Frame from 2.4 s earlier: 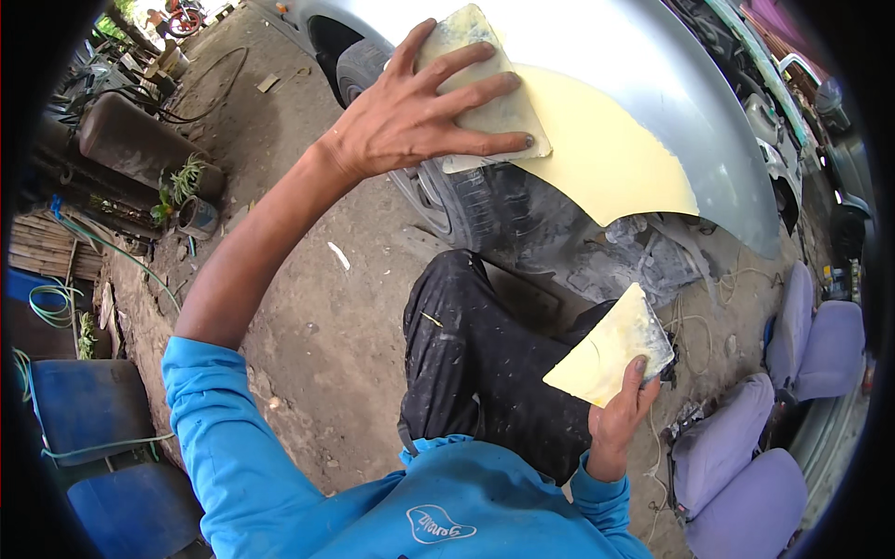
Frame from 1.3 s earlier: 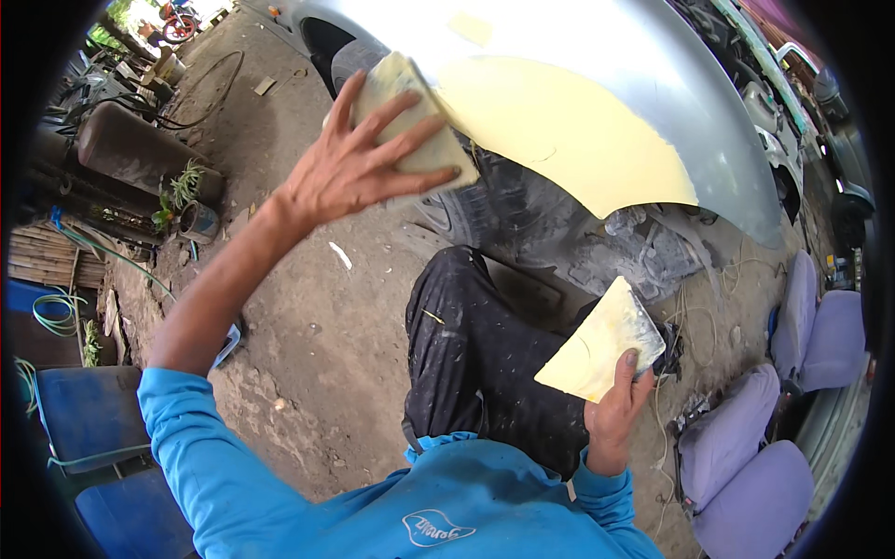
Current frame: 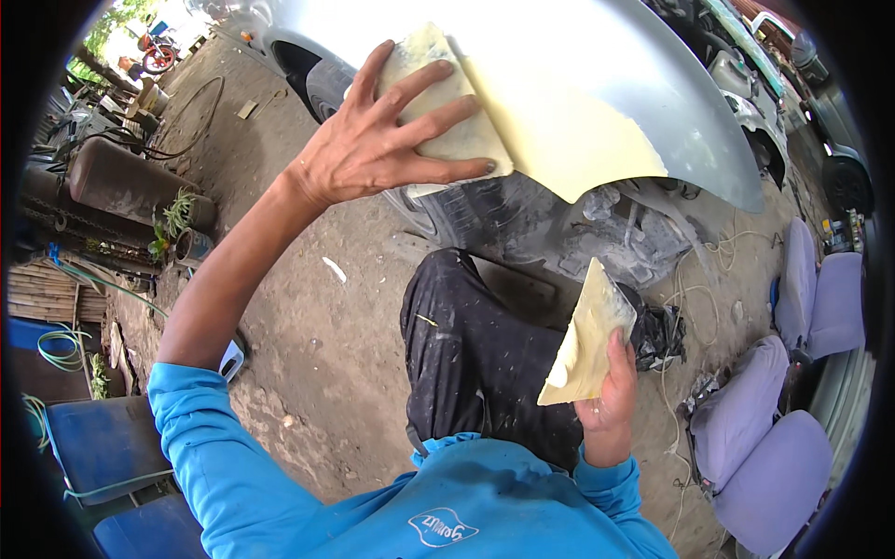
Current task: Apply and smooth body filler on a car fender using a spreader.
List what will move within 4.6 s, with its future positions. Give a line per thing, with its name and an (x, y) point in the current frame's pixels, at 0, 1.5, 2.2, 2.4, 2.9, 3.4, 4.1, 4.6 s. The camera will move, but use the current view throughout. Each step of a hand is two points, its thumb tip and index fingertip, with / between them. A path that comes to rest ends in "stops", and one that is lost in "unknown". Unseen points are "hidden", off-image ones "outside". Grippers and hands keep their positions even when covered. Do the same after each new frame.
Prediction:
large filler-coated spreader: hidden (455, 322) (506, 356) (481, 347) (452, 333) (413, 296) (457, 279) (410, 160)
filler-coated spreader with blob of putty: (589, 337) (572, 324) (592, 302) (609, 306) (600, 278) (581, 199) (649, 108) (594, 341)
right hand: (620, 331)/(602, 307) (600, 313)/(581, 294) (615, 309)/(602, 290) (629, 305)/(606, 288) (634, 262)/(602, 244) (598, 177)/(578, 158) (690, 107)/(678, 82) (603, 331)/(583, 314)

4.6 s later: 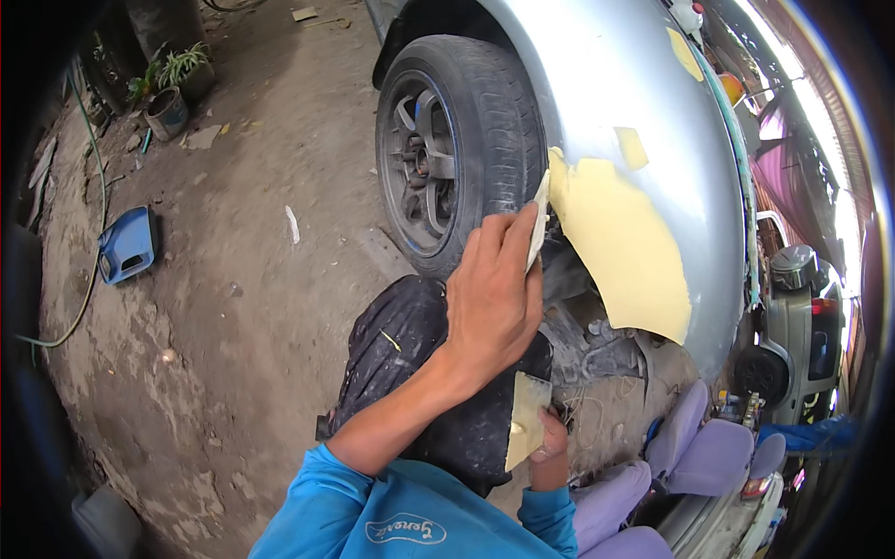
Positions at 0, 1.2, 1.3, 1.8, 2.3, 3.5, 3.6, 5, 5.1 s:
large filler-coated spreader: (538, 221) (570, 216) (555, 193) (574, 223) (557, 230) (481, 389) (478, 387) (390, 297) (409, 284)
filler-coated spreader with blob of putty: (529, 418) (533, 418) (533, 418) (532, 417) (533, 418) (522, 355) (524, 355) (470, 250) (462, 234)
left hand: (526, 260)/(534, 209) (555, 247)/(562, 190) (548, 241)/(552, 182) (558, 262)/(566, 206) (551, 269)/(552, 210) (489, 455)/(514, 412) (491, 453)/(508, 405) (426, 378)/(426, 312) (425, 358)/(424, 290)
right hand: (541, 412)/(527, 392) (546, 413)/(531, 395) (546, 412)/(530, 395) (545, 411)/(531, 393) (546, 412)/(530, 394) (534, 367)/(518, 350) (537, 365)/(521, 347) (492, 252)/(469, 247) (488, 228)/(462, 222)

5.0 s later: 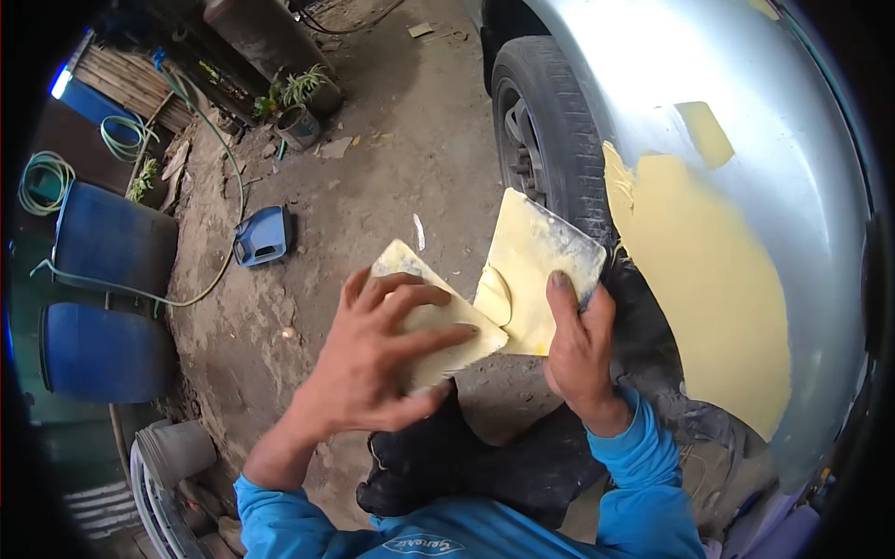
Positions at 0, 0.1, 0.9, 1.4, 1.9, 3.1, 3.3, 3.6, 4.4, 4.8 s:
large filler-coated spreader: (428, 316) (445, 305) (568, 187) (577, 178) (576, 173) (595, 190) (601, 218) (600, 280) (550, 188) (582, 165)
filler-coated spreader with blob of putty: (536, 275) (525, 257) (590, 399) (586, 392) (590, 397) (592, 399) (590, 399) (587, 406) (610, 407) (609, 410)
left hand: (446, 402)/(465, 336) (442, 381)/(464, 314) (575, 254)/(590, 201) (587, 243)/(599, 186) (594, 239)/(601, 184) (603, 256)/(617, 207) (604, 288)/(622, 247) (582, 360)/(610, 332) (568, 254)/(573, 195) (605, 230)/(610, 173)
right hand: (557, 280)/(539, 271) (553, 252)/(529, 243) (596, 415)/(600, 393) (592, 404)/(594, 388) (595, 410)/(598, 392) (596, 408)/(599, 393) (597, 408)/(598, 393) (593, 411)/(597, 393) (634, 408)/(625, 382) (636, 412)/(626, 386)

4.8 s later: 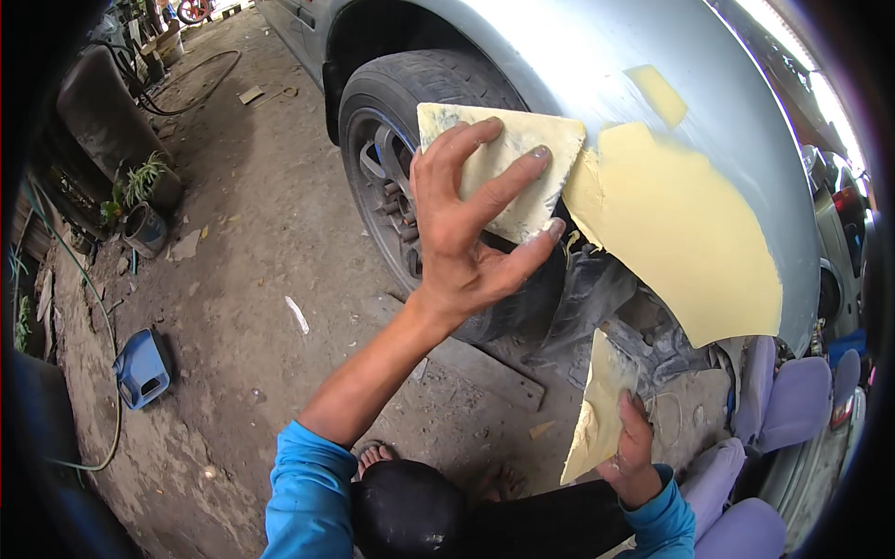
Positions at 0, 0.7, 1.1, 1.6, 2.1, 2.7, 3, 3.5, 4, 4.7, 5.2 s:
large filler-coated spreader: (499, 166) (550, 377) (473, 316) (534, 244) (526, 400) (538, 290) (554, 412) (488, 157) (539, 223) (512, 380) (427, 183)
filler-coated spreader with blob of putty: (597, 405) (605, 385) (620, 426) (619, 416) (631, 414) (630, 417) (622, 416) (635, 415) (630, 410) (652, 420) (634, 412)
left hand: (541, 232)/(540, 165) (543, 461)/(578, 419) (492, 396)/(509, 330) (572, 321)/(584, 253) (529, 478)/(563, 431) (558, 371)/(582, 312) (540, 492)/(583, 445) (531, 217)/(518, 146) (572, 298)/(582, 247) (504, 460)/(544, 404) (436, 211)/(444, 190)
right hand: (625, 393)/(601, 375) (621, 389)/(583, 374) (655, 393)/(619, 398) (650, 392)/(616, 391) (645, 397)/(618, 390) (653, 395)/(624, 396) (638, 396)/(602, 384) (656, 398)/(632, 393) stops

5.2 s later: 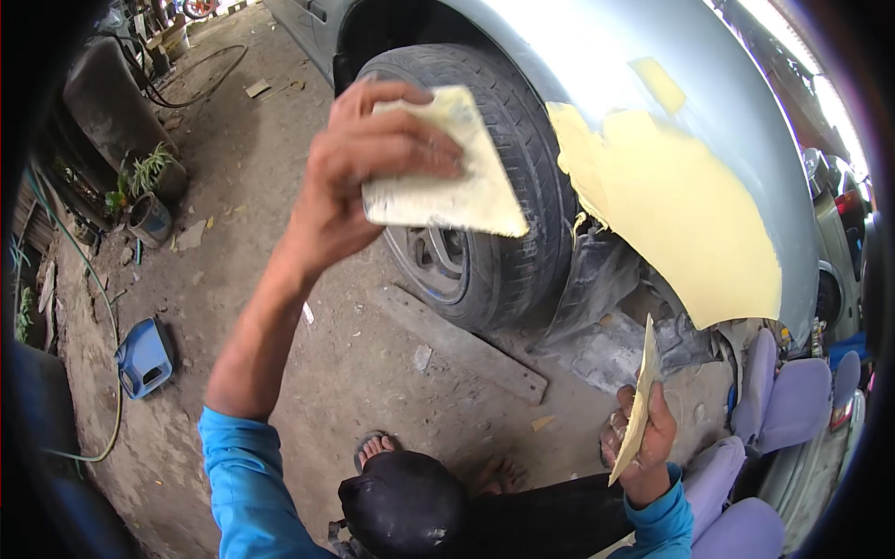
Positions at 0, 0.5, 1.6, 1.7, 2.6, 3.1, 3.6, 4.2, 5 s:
large filler-coated spreader: (442, 165) (516, 190) (543, 227) (554, 239) (575, 433) (525, 383) (504, 413) (559, 401) (520, 227)
filler-coated spreader with blob of putty: (638, 400) (629, 401) (622, 405) (623, 405) (610, 371) (587, 398) (589, 388) (584, 362) (613, 389)
left hand: (449, 192)/(458, 172) (514, 219)/(519, 182) (524, 260)/(540, 221) (532, 273)/(549, 235) (547, 464)/(596, 456) (499, 413)/(553, 377) (495, 452)/(544, 425) (544, 479)/(584, 405) (545, 293)/(569, 270)
right hand: (663, 384)/(638, 378) (654, 380)/(626, 382) (654, 377)/(618, 378) (654, 379)/(616, 381) (629, 375)/(571, 367) (609, 390)/(593, 374) (614, 388)/(598, 372) (604, 374)/(563, 363) (634, 378)/(605, 367)

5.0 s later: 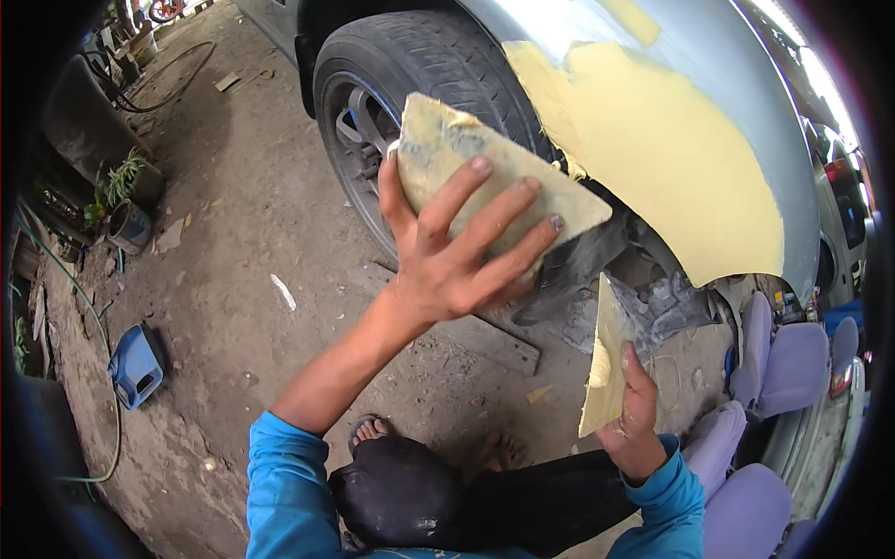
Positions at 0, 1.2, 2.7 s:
large filler-coated spreader: (489, 184) (501, 166) (276, 265)
filler-coated spreader with blob of putty: (607, 356) (606, 355) (443, 317)
left hand: (523, 255)/(546, 227) (529, 232)/(554, 214) (186, 299)/(265, 238)
right hand: (629, 344)/(597, 333) (629, 343)/(598, 330) (464, 297)/(434, 288)

